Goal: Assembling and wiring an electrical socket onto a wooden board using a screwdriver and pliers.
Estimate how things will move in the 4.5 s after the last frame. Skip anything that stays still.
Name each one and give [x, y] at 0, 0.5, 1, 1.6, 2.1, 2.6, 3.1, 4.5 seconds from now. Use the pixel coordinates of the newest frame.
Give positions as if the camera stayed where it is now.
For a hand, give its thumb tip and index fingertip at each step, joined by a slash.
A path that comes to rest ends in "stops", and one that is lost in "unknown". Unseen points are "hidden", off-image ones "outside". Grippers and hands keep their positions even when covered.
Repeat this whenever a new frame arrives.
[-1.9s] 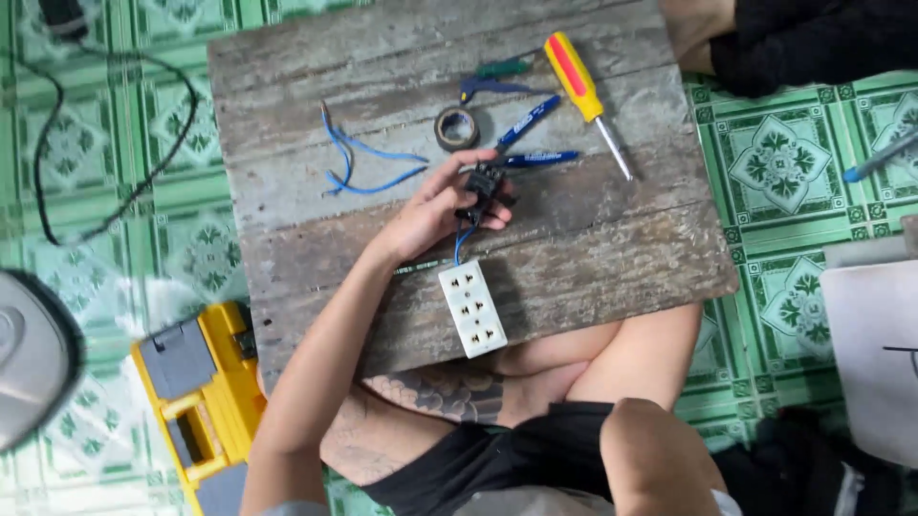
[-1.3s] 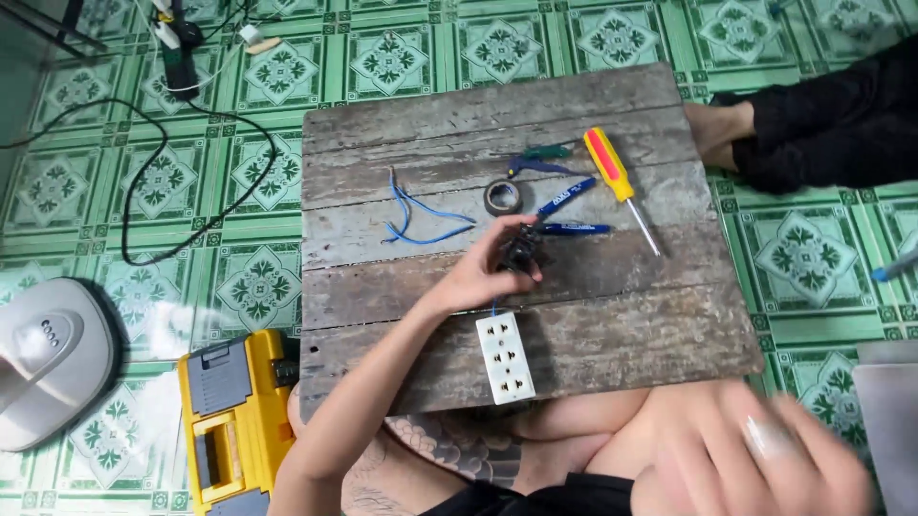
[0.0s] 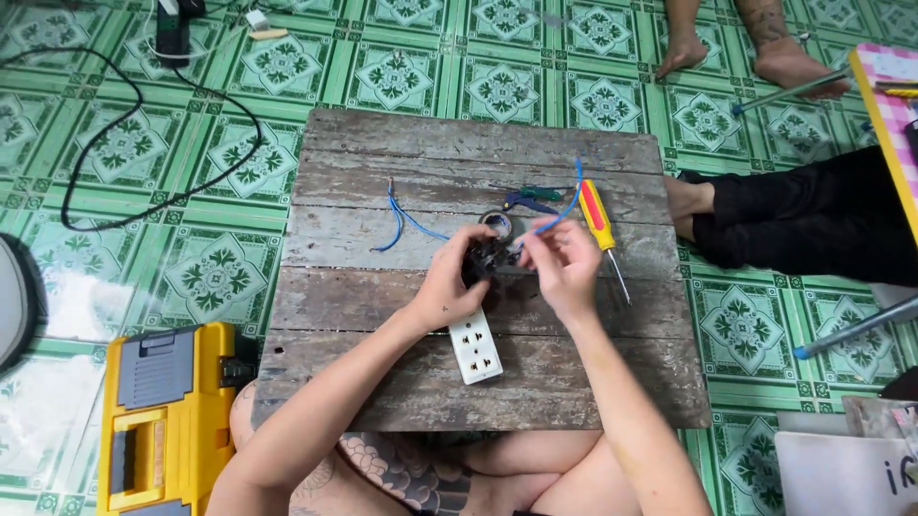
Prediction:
black electrical switch block: [485, 259] [485, 261] [491, 259] [487, 262] [483, 262] [480, 265] [479, 264] [494, 291]
yellow and red screwdriver: [602, 235] [602, 235] [602, 235] [602, 235] [602, 235] [602, 235] [602, 235] [558, 223]
short blue wire: [568, 209] [561, 254] [551, 244] [538, 252] [529, 248] [531, 229] [537, 227] [544, 304]
left hand: [483, 274]/[497, 232] [488, 281]/[491, 237] [488, 276]/[506, 234] [503, 268]/[499, 243] [507, 262]/[497, 249] [505, 259]/[497, 253] [502, 258]/[494, 259] [512, 295]/[503, 294]
right hand: [528, 237]/[532, 229] [526, 250]/[519, 251] [523, 243]/[522, 245] [508, 251]/[511, 249] [504, 253]/[513, 244] [500, 255]/[503, 248] [561, 236]/[542, 225] [529, 248]/[542, 227]

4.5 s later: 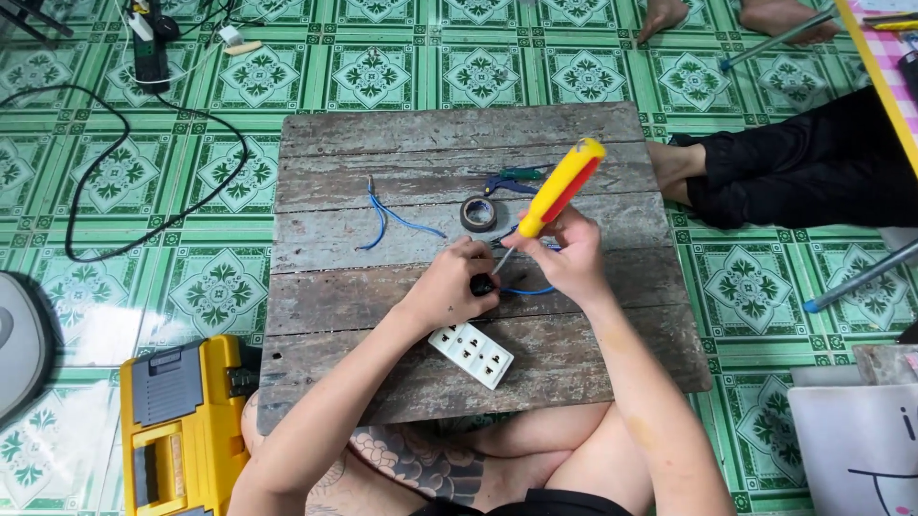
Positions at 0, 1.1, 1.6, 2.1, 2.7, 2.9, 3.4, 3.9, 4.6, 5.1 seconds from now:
yellow and red screwdriver: [542, 209] [504, 253] [492, 258] [490, 259] [505, 241] [511, 245] [500, 249] [502, 263] [504, 260] [504, 268]
right hand: [512, 238]/[523, 215] [484, 280]/[483, 283] [478, 282]/[483, 288] [483, 281]/[480, 268] [487, 274]/[485, 272] [489, 277]/[488, 272] [482, 280]/[484, 272] [486, 282]/[492, 278] [484, 281]/[492, 270] [486, 287]/[487, 259]

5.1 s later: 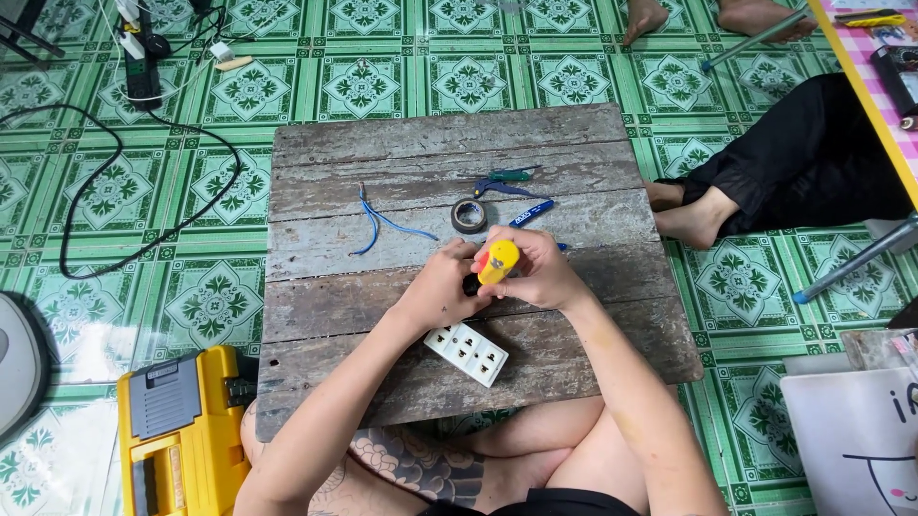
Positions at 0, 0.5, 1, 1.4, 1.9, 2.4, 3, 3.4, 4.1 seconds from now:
yellow and red screwdriver: [495, 269] [493, 264] [494, 265] [502, 253] [490, 259] [502, 261] [595, 183] [580, 192] [591, 192]
short blue wire: [400, 228] [400, 228] [400, 228] [400, 228] [400, 228] [400, 228] [400, 228] [422, 233] [411, 191]
short blue wire: [376, 224] [376, 224] [376, 224] [376, 224] [376, 224] [376, 224] hidden hidden [404, 245]
left hand: [495, 298]/[480, 279] [497, 298]/[486, 278] [496, 297]/[486, 277] [491, 298]/[485, 282] [493, 297]/[489, 272] [494, 298]/[488, 278] [400, 223]/[401, 202] [408, 237]/[408, 233] [394, 203]/[397, 187]
right hand: [477, 289]/[477, 261] [482, 287]/[478, 261] [486, 285]/[482, 265] [483, 278]/[481, 249] [490, 277]/[476, 230] [485, 286]/[482, 250] [573, 191]/[578, 174] [560, 202]/[573, 186] [571, 202]/[579, 183]

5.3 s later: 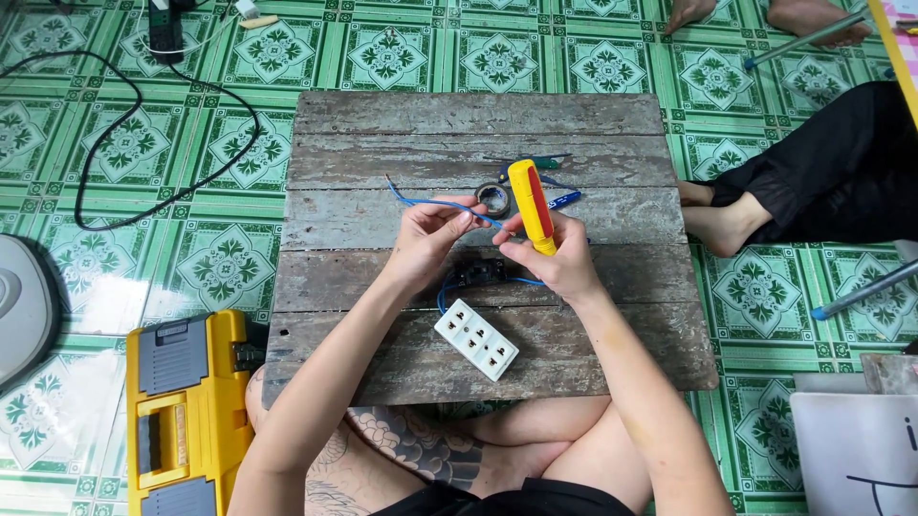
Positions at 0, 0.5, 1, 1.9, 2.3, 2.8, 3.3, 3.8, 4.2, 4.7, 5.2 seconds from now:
black electrical switch block: [479, 271] [479, 271] [483, 265] [481, 249] [490, 255] [489, 255] [486, 252] [488, 258] stops
white three-outlet socket: [476, 338] [476, 338] [476, 338] [469, 337] [466, 341] [468, 330] stops
yellow and red screwdriver: [536, 219] [560, 215] [633, 189] [589, 236] [740, 235] [641, 198] [547, 234] [546, 239] [537, 241] [532, 242] [526, 233]
short blue wire: [531, 281] [531, 281] [531, 281] [525, 248] [558, 265] [559, 287] [556, 283] [551, 295] [552, 297] [558, 296] [564, 294]
short blue wire: [462, 208] [486, 216] [559, 217] [528, 240] [651, 220] [601, 249] [548, 280] [553, 291] [557, 300] [554, 288] [557, 285]
left hand: [471, 214]/[474, 194] [475, 217]/[484, 201] [503, 284]/[491, 234] [491, 258]/[500, 230] [506, 271]/[509, 238] [511, 273]/[512, 242] [501, 269]/[500, 241] [503, 273]/[501, 248] [500, 281]/[499, 254] [496, 281]/[504, 262] [494, 283]/[505, 260]
right hand: [505, 250]/[508, 228] [525, 218]/[525, 214] [595, 179]/[596, 171] [540, 233]/[544, 224] [707, 201]/[726, 185] [578, 210]/[592, 199] [525, 259]/[530, 251] [522, 261]/[532, 259] [519, 262]/[531, 250] [523, 263]/[522, 253] [521, 261]/[520, 239]

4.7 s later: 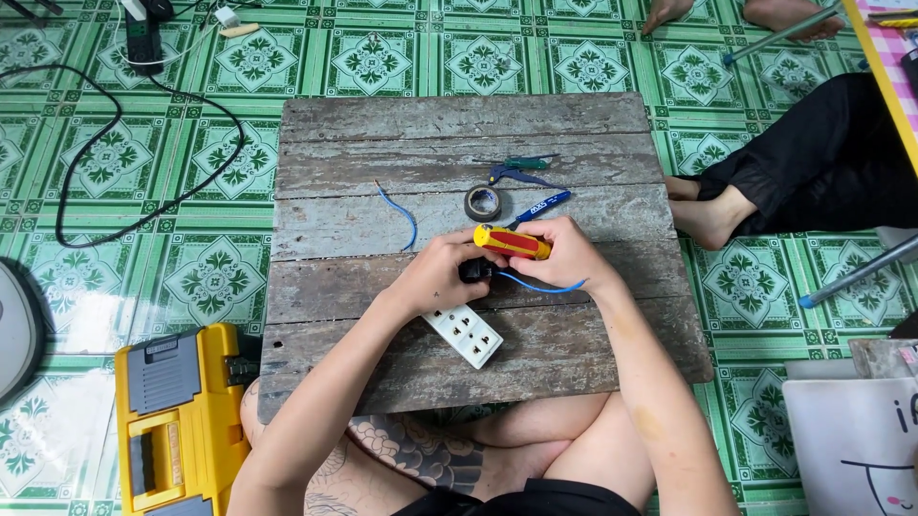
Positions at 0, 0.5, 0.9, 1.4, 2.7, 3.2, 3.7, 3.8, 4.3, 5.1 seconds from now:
yellow and red screwdriver: [521, 245] [514, 236] [515, 235] [515, 224] [529, 222] [499, 235] [504, 240] [509, 245] [508, 231] [511, 234]
short blue wire: [544, 290] [544, 286] [543, 291] [537, 297] [531, 300] stops
right hand: [513, 266]/[512, 256] [511, 264]/[508, 242] [511, 261]/[505, 237] [515, 250]/[511, 229] [497, 252]/[492, 226] [484, 258]/[483, 260] [482, 259]/[487, 258] stops

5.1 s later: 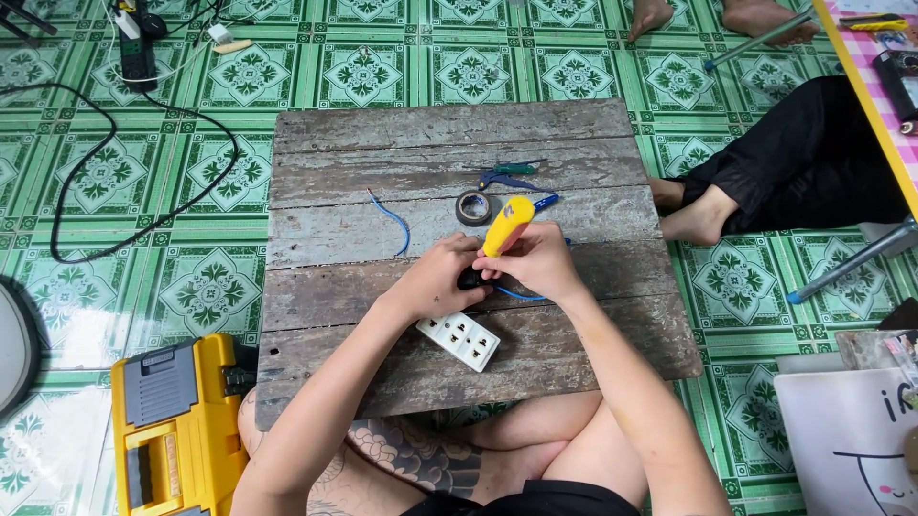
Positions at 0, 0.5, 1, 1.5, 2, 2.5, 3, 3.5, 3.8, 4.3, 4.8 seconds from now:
yellow and red screwdriver: [502, 236] [505, 235] [496, 225] [492, 239] [494, 231] [495, 232] [481, 228] [486, 235] [485, 245] [499, 237] [509, 237]
short blue wire: [521, 297] [519, 296] [513, 292] [504, 287] [514, 290] [514, 290] [515, 291] [513, 292] [511, 291] [508, 290] [513, 296]
right hand: [480, 261]/[482, 254] [477, 259]/[477, 251] [478, 256]/[480, 250] [478, 261]/[486, 254] [479, 259]/[481, 242] [477, 259]/[480, 243] [488, 248]/[479, 222] [483, 251]/[480, 247] [480, 260]/[477, 249] [479, 258]/[482, 233] [485, 264]/[494, 230]

